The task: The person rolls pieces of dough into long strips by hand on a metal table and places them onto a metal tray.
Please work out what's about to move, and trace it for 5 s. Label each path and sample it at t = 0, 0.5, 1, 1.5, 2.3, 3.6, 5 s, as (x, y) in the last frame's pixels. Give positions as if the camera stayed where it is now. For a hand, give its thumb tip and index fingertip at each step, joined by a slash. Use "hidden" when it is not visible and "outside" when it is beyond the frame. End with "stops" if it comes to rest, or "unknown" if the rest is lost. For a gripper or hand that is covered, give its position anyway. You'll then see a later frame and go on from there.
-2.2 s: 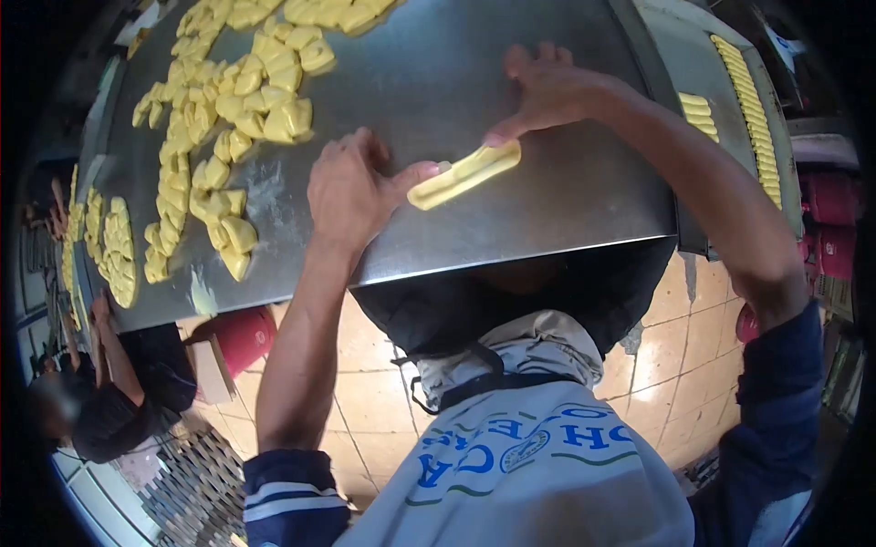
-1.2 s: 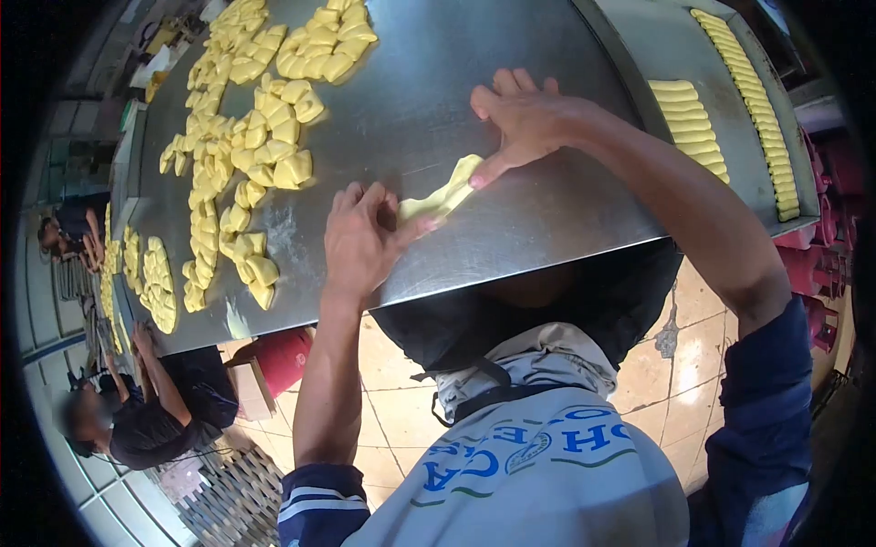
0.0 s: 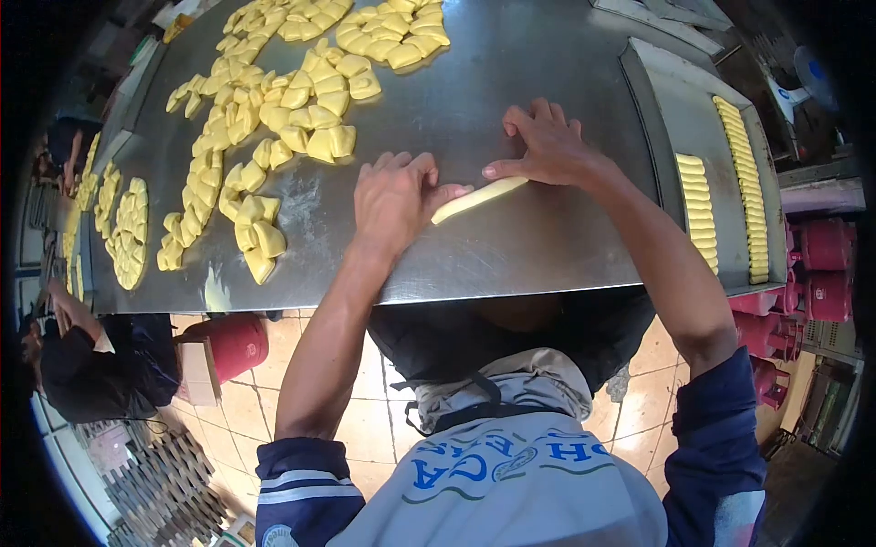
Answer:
yellow dough piece: (479, 198) (479, 196) (457, 155) stops
yellow dough piece: hidden hidden hidden (385, 54) (519, 153) (454, 106) (545, 193)
small dough scrap: hidden hidden hidden hidden hidden (407, 212) (309, 206)
left hand: (463, 193)/(423, 186) (452, 223)/(440, 203) (403, 182)/(389, 159) (370, 175)/(364, 173) (481, 149)/(485, 132) (404, 221)/(384, 214) (528, 199)/(520, 174)
right hand: (488, 181)/(514, 137) (511, 185)/(510, 173) (491, 106)/(471, 95) (395, 65)/(388, 63) (528, 162)/(518, 146) (457, 92)/(448, 101) (551, 196)/(547, 171)

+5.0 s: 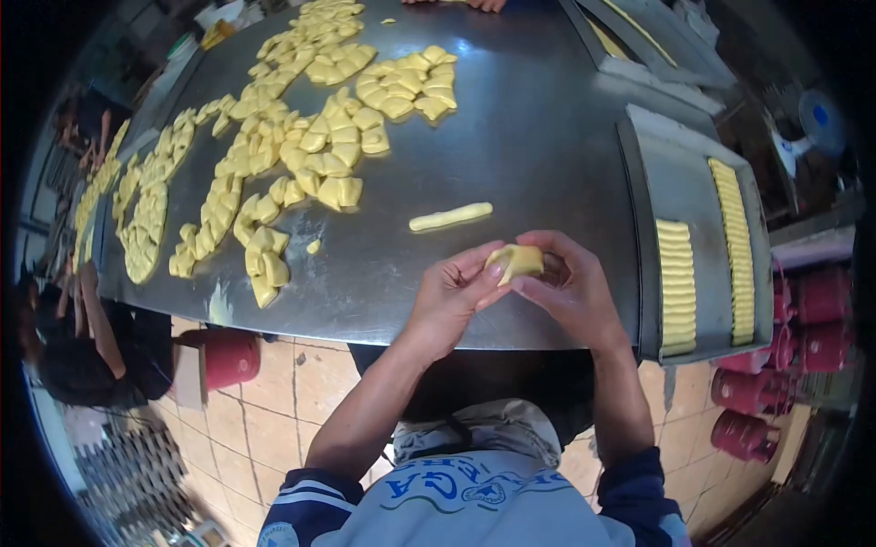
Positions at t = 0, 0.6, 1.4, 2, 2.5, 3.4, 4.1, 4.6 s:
yellow dough piece: (450, 217) (450, 217) (450, 217) (450, 217) (450, 217) (450, 217) (476, 248) (480, 260)
yellow dough piece: (517, 261) (484, 290) (485, 286) (474, 287) (473, 279) (480, 268) stops
left hand: (501, 266)/(500, 241) (488, 280)/(468, 267) (460, 293)/(425, 272) (467, 278)/(424, 269) (468, 285)/(422, 265) (453, 265)/(421, 254) (441, 266)/(438, 252) (473, 296)/(463, 251)
right hand: (521, 265)/(519, 243) (491, 275)/(503, 255) (511, 266)/(542, 217) (493, 274)/(523, 213) (514, 269)/(546, 208) (497, 249)/(529, 218) (514, 241)/(507, 235) (517, 269)/(507, 248)

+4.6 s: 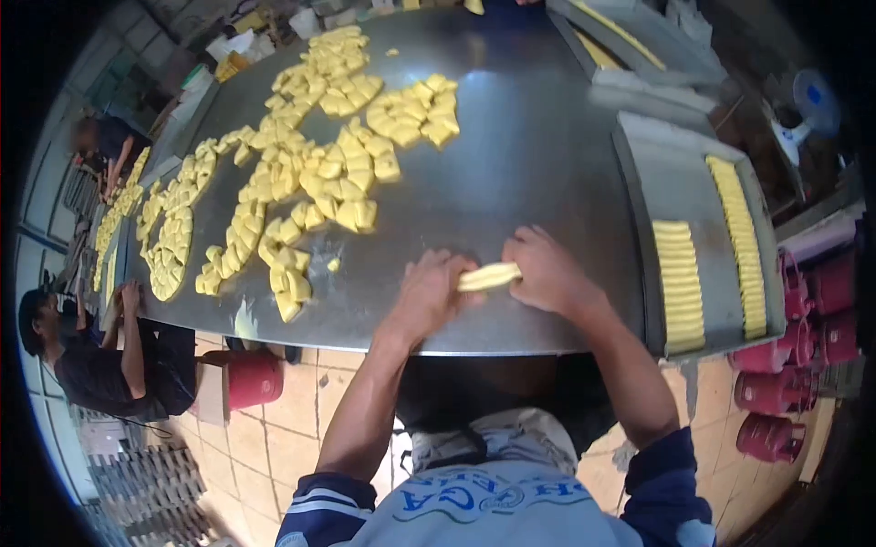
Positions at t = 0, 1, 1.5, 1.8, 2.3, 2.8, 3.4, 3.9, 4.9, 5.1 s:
yellow dough piece: (489, 272) (455, 170) stops
yellow dough piece: (490, 282) (456, 180) stops
yellow dough piece: hidden (431, 112) (466, 223) (512, 236) (514, 263) (489, 269) (480, 245) (505, 257) (503, 280) (488, 286)
left hand: (480, 304)/(470, 263) (394, 268)/(384, 261) (437, 248)/(446, 230) (498, 243)/(500, 227) (508, 261)/(516, 244) (477, 257)/(481, 241) (467, 257)/(482, 241) (473, 245)/(490, 237) (496, 280)/(497, 270) (486, 279)/(480, 269)
right hand: (521, 277)/(511, 258) (425, 133)/(426, 123) (475, 232)/(475, 222) (536, 242)/(530, 230) (516, 265)/(516, 251) (504, 258)/(505, 241) (490, 258)/(502, 235) (511, 263)/(511, 243) (503, 275)/(500, 249) (490, 278)/(491, 239)

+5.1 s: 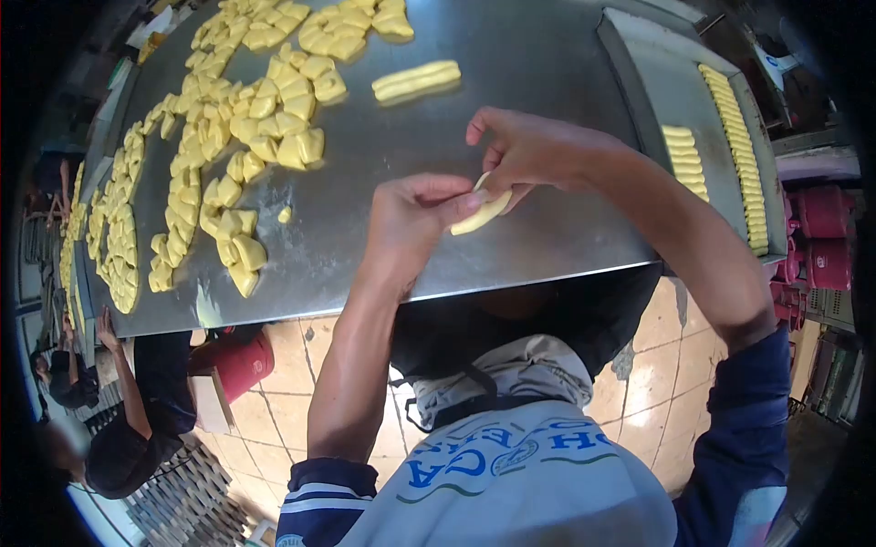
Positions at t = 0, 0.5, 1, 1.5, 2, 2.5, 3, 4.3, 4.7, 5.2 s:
yellow dough piece: (480, 208) (471, 224) (466, 217) (464, 217) (463, 210) (464, 210) (459, 207) (401, 156) stops
yellow dough piece: (311, 146) (311, 146) (311, 146) (311, 146) (311, 146) (311, 146) (311, 146) (311, 146) (389, 159) (480, 165)
left hand: (479, 200)/(466, 188) (461, 228)/(409, 211) (419, 214)/(378, 222) (456, 232)/(399, 217) (437, 235)/(385, 216) (449, 221)/(392, 212) (444, 210)/(391, 200) (338, 194)/(326, 185) (352, 171)/(342, 154) (461, 156)/(457, 141)
right hand: (483, 198)/(474, 149) (478, 225)/(489, 136) (517, 150)/(539, 128) (506, 189)/(521, 139) (501, 191)/(512, 116) (496, 192)/(509, 124) (471, 193)/(489, 122) (313, 128)/(290, 120) (375, 159)/(378, 143) (504, 175)/(499, 146)

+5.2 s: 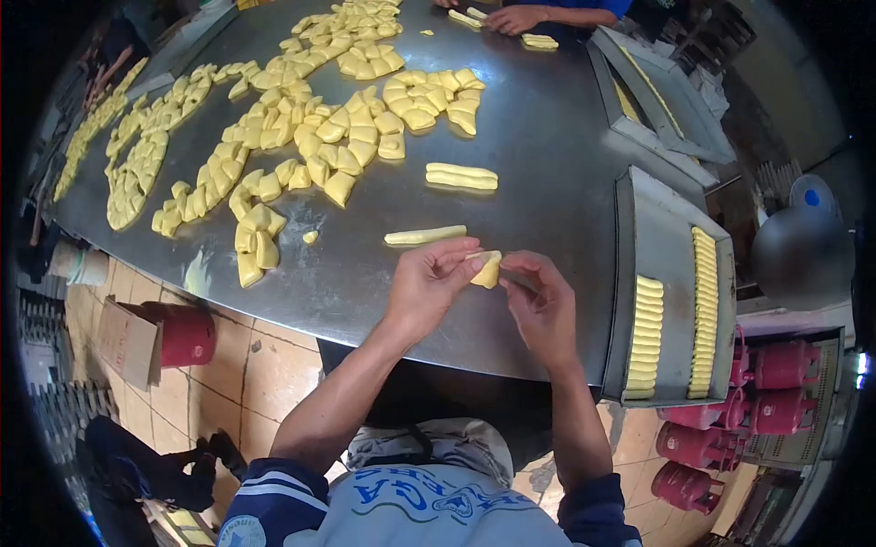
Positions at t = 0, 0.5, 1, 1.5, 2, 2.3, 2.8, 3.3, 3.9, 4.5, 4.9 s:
yellow dough piece: (486, 268) (489, 285) (487, 289) (463, 312) (453, 313) (458, 311) (456, 302) (455, 303) (453, 305) (452, 298) (451, 294)
left hand: (480, 259)/(479, 244) (493, 278)/(493, 267) (480, 289)/(481, 274) (460, 304)/(444, 274) (447, 315)/(418, 280) (434, 314)/(403, 284) (457, 315)/(418, 281) (436, 310)/(407, 286) (445, 308)/(406, 281) (442, 295)/(406, 279) (426, 286)/(406, 265)
right hand: (504, 284)/(508, 260) (499, 282)/(500, 262) (493, 286)/(489, 274) (468, 305)/(480, 272) (461, 311)/(491, 253) (488, 313)/(518, 256) (480, 322)/(506, 265) (479, 310)/(511, 248) (469, 308)/(499, 249) (466, 287)/(495, 243) (478, 279)/(504, 249)

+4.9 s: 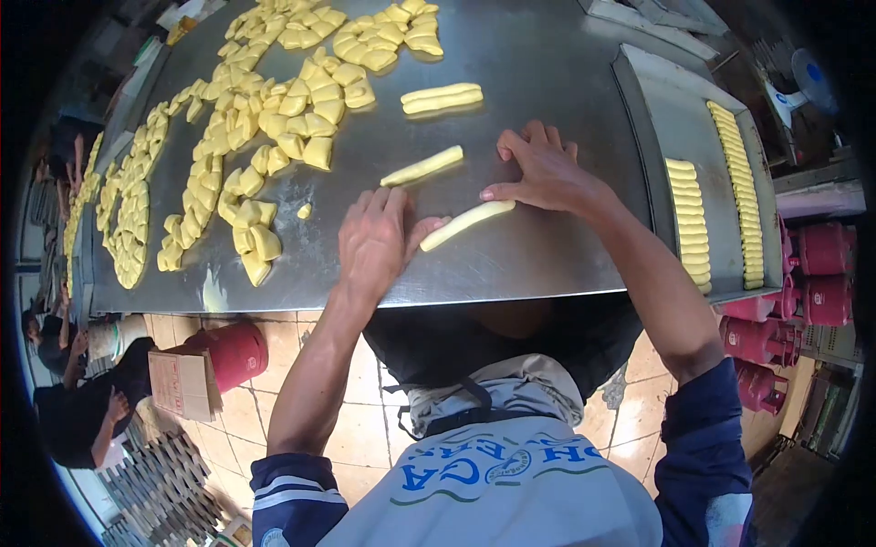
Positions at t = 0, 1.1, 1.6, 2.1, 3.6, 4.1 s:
yellow dough piece: (423, 167) (459, 205) (454, 188) (458, 36) (433, 64) (433, 64)
yellow dough piece: (467, 223) (472, 216) (459, 203) (465, 42) (435, 73) (435, 73)
yellow dough piece: (359, 94) (359, 94) (359, 94) (359, 94) (437, 191) (470, 188)
left hand: (435, 222)/(407, 206) (437, 241)/(423, 211) (441, 234)/(429, 201) (386, 211)/(374, 198) (422, 185)/(437, 171) (426, 181)/(424, 152)
right hand: (491, 199)/(510, 159) (514, 204)/(503, 188) (497, 200)/(484, 175) (468, 8)/(470, 9) (477, 151)/(478, 137) (459, 200)/(445, 169)

